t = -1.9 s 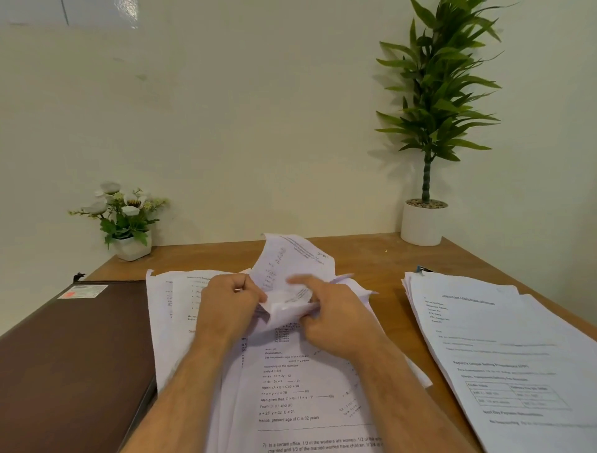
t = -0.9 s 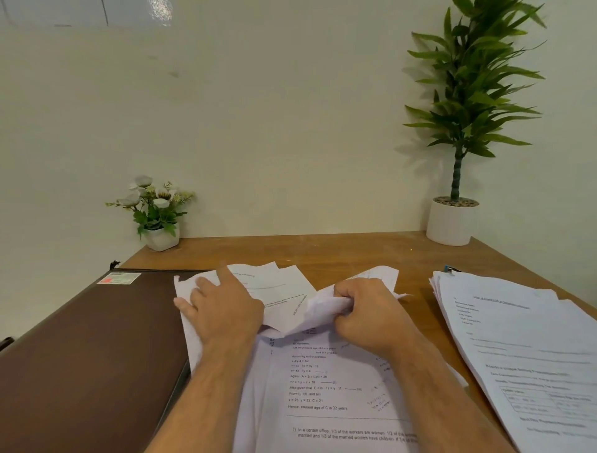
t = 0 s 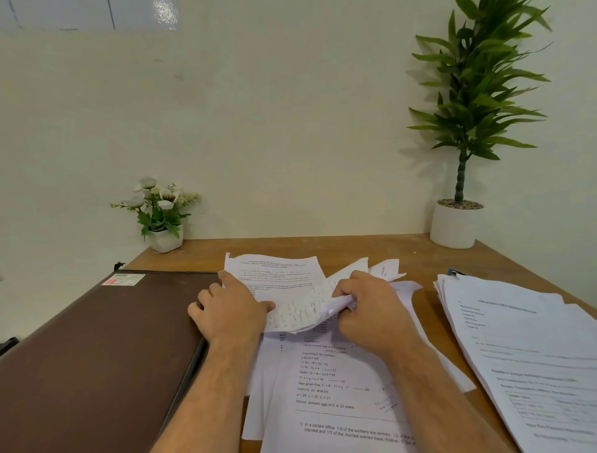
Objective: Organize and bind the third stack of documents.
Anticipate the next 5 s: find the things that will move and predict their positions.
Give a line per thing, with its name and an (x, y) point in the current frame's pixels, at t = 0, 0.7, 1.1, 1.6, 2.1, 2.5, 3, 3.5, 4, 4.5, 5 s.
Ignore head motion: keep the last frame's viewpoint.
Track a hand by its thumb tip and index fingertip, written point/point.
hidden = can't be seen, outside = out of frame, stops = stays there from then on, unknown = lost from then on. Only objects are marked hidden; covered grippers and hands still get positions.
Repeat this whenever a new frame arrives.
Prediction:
stack of printed documents: (322, 360) (325, 356) (329, 332) (329, 332) (326, 272) (323, 275) (331, 274) (328, 345) stops
printed sheet with grid diagram: (271, 280) (280, 258) (246, 177) (317, 309) (319, 391) (325, 395) (328, 394) (328, 384) stops
left hand: (272, 299)/(218, 274) (253, 238)/(257, 250) (217, 130)/(230, 128) (272, 247)/(283, 243) (278, 280)/(289, 277) (303, 271)/(273, 260) (300, 276)/(301, 259) (289, 271)/(285, 263) (274, 268)/(273, 252) (302, 291)/(312, 287) (303, 270)/(299, 249)
right hand: (342, 307)/(334, 309) (339, 294)/(333, 279) (325, 225)/(341, 165) (337, 239)/(347, 173) (339, 318)/(327, 313) (328, 320)/(324, 314) (330, 317)/(320, 310) (347, 306)/(332, 295) (347, 313)/(352, 319) (342, 312)/(337, 262) (344, 310)/(338, 309)

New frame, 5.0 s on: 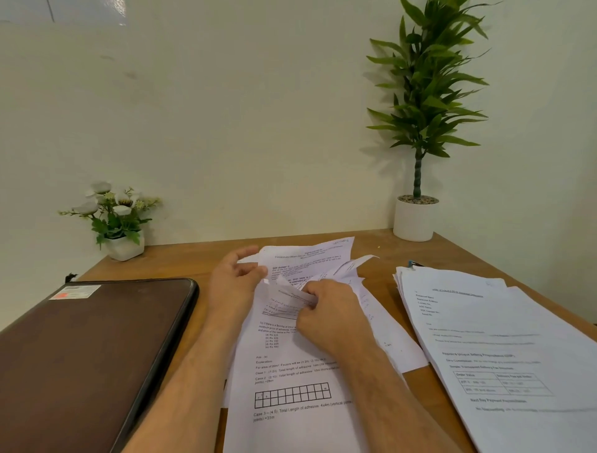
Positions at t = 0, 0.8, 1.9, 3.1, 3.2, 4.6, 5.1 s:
stack of printed documents: (291, 341) (293, 341) (294, 345) (287, 383) (287, 383) (281, 363) (280, 361)
printed sheet with grid diagram: (291, 378) (293, 376) (295, 379) (242, 191) (255, 217) (284, 378) (283, 376)
left hand: (265, 272)/(261, 251) (270, 288)/(257, 271) (272, 261)/(279, 263) outside outside (233, 278)/(247, 277) (262, 288)/(267, 296)
right hand: (307, 309)/(300, 308) (307, 308)/(309, 309) (302, 295)/(296, 293) outside/(279, 18) outside/(271, 19) (282, 288)/(286, 283) (281, 285)/(290, 265)

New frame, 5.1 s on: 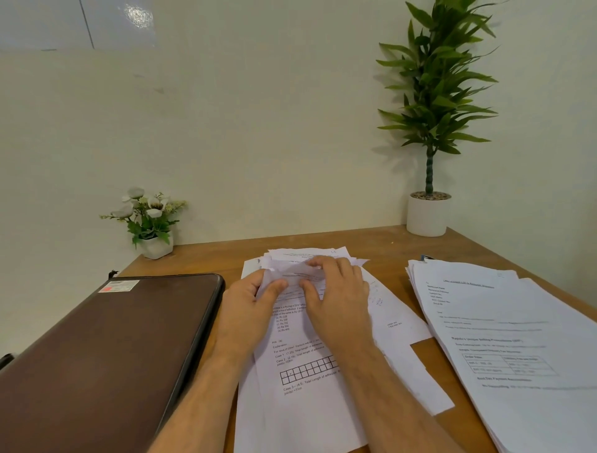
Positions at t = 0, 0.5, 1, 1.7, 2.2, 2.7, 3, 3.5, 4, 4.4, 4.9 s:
stack of printed documents: (303, 341) (309, 339) (307, 333) (306, 333) (306, 329) (305, 326) (307, 324) (306, 329) stops
printed sheet with grid diagram: (306, 355) (312, 353) (312, 353) (310, 353) (314, 349) (314, 348) (315, 346) (315, 350) (315, 350) (314, 352) (312, 355)
left hand: (285, 277)/(290, 284) (270, 278)/(266, 272) (273, 266)/(259, 253) (268, 259)/(254, 238) (254, 266)/(257, 242) (255, 245)/(265, 261) (265, 253)/(269, 243) (295, 284)/(297, 292) (270, 272)/(252, 258) (289, 278)/(285, 277) (294, 270)/(278, 242)
right hand: (302, 275)/(309, 257) (313, 290)/(315, 291) (316, 288)/(311, 289) (311, 290)/(302, 288) (313, 282)/(310, 275) (312, 281)/(310, 270) (313, 278)/(310, 268) (311, 286)/(308, 278) (309, 289)/(307, 287) (308, 295)/(306, 296) (311, 300)/(304, 299)

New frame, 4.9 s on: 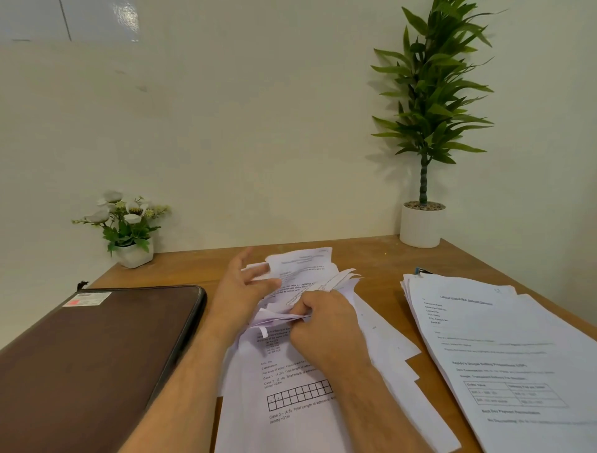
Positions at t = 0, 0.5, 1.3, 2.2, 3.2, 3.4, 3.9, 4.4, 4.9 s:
stack of printed documents: (289, 355) (288, 356) (289, 357) (288, 349) (366, 255) (285, 376) (290, 379) (293, 372) (293, 368)
printed sheet with grid diagram: (298, 381) (298, 382) (298, 383) (298, 378) (273, 346) (296, 410) stops
left hand: (281, 285)/(265, 253) (284, 284)/(281, 303) (281, 287)/(271, 311) (222, 231)/(232, 238) (226, 240)/(238, 235) (239, 305)/(250, 298) (280, 306)/(286, 313) (252, 281)/(231, 278) (245, 278)/(247, 279)
right hand: (299, 318)/(291, 317) (297, 321)/(289, 322) (293, 320)/(290, 322) (301, 300)/(294, 301) (292, 240)/(289, 240) (301, 341)/(291, 335) (300, 321)/(297, 286) (301, 311)/(296, 302) (296, 306)/(292, 300)

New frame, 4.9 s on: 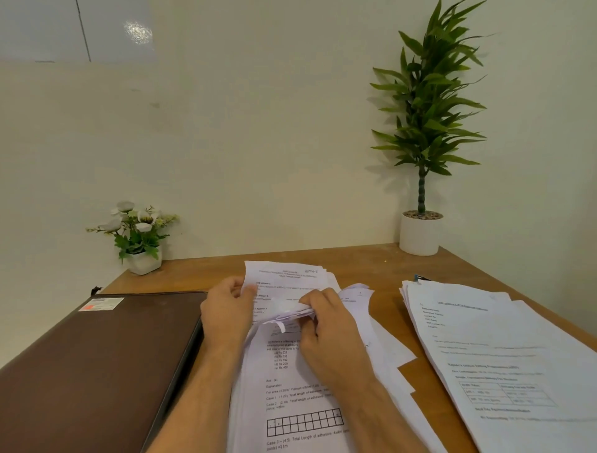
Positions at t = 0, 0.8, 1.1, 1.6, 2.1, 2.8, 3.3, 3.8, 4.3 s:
left hand: (252, 284)/(254, 284) (243, 282)/(255, 277) (280, 315)/(290, 320) (255, 294)/(242, 286) (266, 295)/(250, 283) (250, 284)/(243, 272) (256, 273)/(259, 271) (279, 276)/(284, 276) (269, 273)/(277, 275)
right hand: (301, 310)/(297, 304) (291, 326)/(295, 310) (297, 323)/(303, 303) (299, 317)/(309, 313) (296, 321)/(305, 319) (299, 324)/(298, 319) (298, 321)/(298, 313) (303, 313)/(309, 282) (303, 314)/(319, 270)

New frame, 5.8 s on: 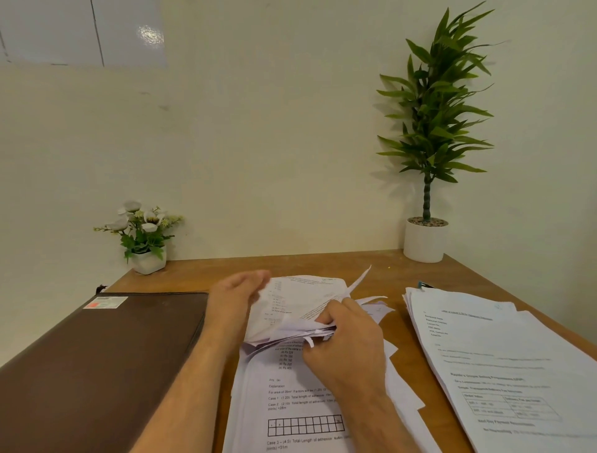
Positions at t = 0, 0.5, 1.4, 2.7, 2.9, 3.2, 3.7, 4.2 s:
stack of printed documents: (298, 374) (298, 373) (304, 367) (296, 352) (290, 346) (291, 350) (286, 340) (295, 330)
printed sheet with grid diagram: (304, 409) (303, 406) (306, 402) (298, 365) (290, 359) (290, 360) (285, 349) (293, 330)
left hand: (262, 276)/(270, 277) (253, 306)/(258, 303) (298, 290)/(307, 290) (269, 272)/(281, 268) (285, 273)/(291, 278) (277, 283)/(287, 283) (244, 270)/(242, 264) (264, 298)/(266, 306)
right hand: (300, 332)/(315, 331) (289, 332)/(314, 323) (292, 322)/(315, 320) (313, 285)/(310, 279) (304, 288)/(300, 280) (299, 287)/(296, 272) (315, 288)/(337, 277) (332, 289)/(335, 286)

